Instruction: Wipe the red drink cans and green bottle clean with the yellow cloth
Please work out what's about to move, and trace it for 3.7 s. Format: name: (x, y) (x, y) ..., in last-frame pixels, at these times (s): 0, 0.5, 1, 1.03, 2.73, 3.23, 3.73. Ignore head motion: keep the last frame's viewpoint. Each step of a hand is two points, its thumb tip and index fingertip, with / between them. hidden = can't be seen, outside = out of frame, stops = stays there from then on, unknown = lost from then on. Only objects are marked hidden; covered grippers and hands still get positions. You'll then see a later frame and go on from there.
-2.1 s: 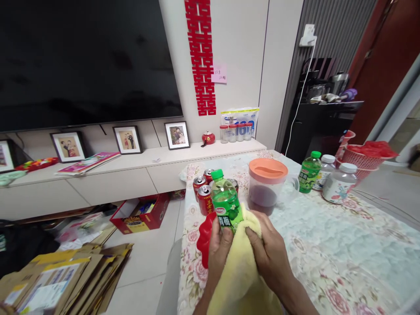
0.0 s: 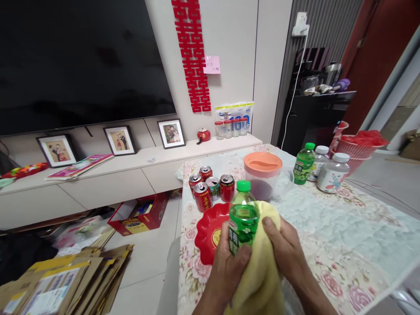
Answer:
green tea bottle: (243, 222) (271, 254) (237, 215) (235, 214) (272, 254) (230, 217) (251, 233)
yellow cloth: (261, 262) (299, 278) (248, 267) (245, 267) (307, 269) (242, 268) (270, 268)
left hand: (249, 240)/(240, 219) (275, 273)/(280, 243) (239, 228)/(231, 221) (238, 226)/(229, 220) (256, 265)/(264, 255) (219, 224)/(220, 220) (243, 242)/(245, 227)
right hand: (262, 216)/(251, 212) (299, 222)/(271, 204) (251, 226)/(239, 220) (248, 227)/(237, 218) (294, 213)/(264, 213) (239, 243)/(235, 225) (286, 223)/(267, 206)

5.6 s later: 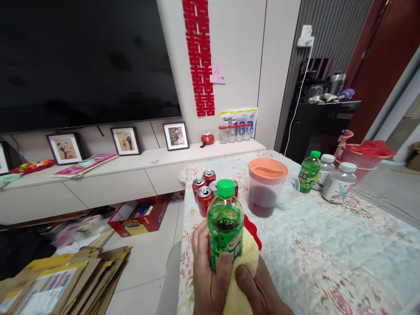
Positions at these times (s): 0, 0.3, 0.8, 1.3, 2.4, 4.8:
green tea bottle: (225, 229) (227, 230) (212, 222) (208, 214) (247, 222) (325, 182)
yellow cloth: (241, 276) (238, 281) (234, 275) (238, 279) (282, 261) (282, 261)
left hand: (224, 245)/(217, 222) (230, 245)/(217, 227) (222, 247)/(206, 214) (215, 224)/(202, 207) (251, 244)/(230, 217) unknown
right hand: (238, 267)/(233, 241) (234, 258)/(229, 242) (231, 269)/(212, 248) (221, 276)/(229, 289) (244, 246)/(244, 214) (314, 196)/(324, 195)

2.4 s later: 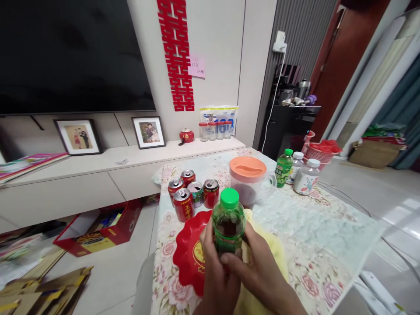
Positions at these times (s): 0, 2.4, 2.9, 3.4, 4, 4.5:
green tea bottle: (229, 226) (296, 176) stops
right hand: (226, 252)/(225, 216) (288, 190)/(296, 189) (289, 193)/(297, 192) (285, 195)/(297, 196) (290, 196)/(295, 197) (290, 196)/(295, 196)

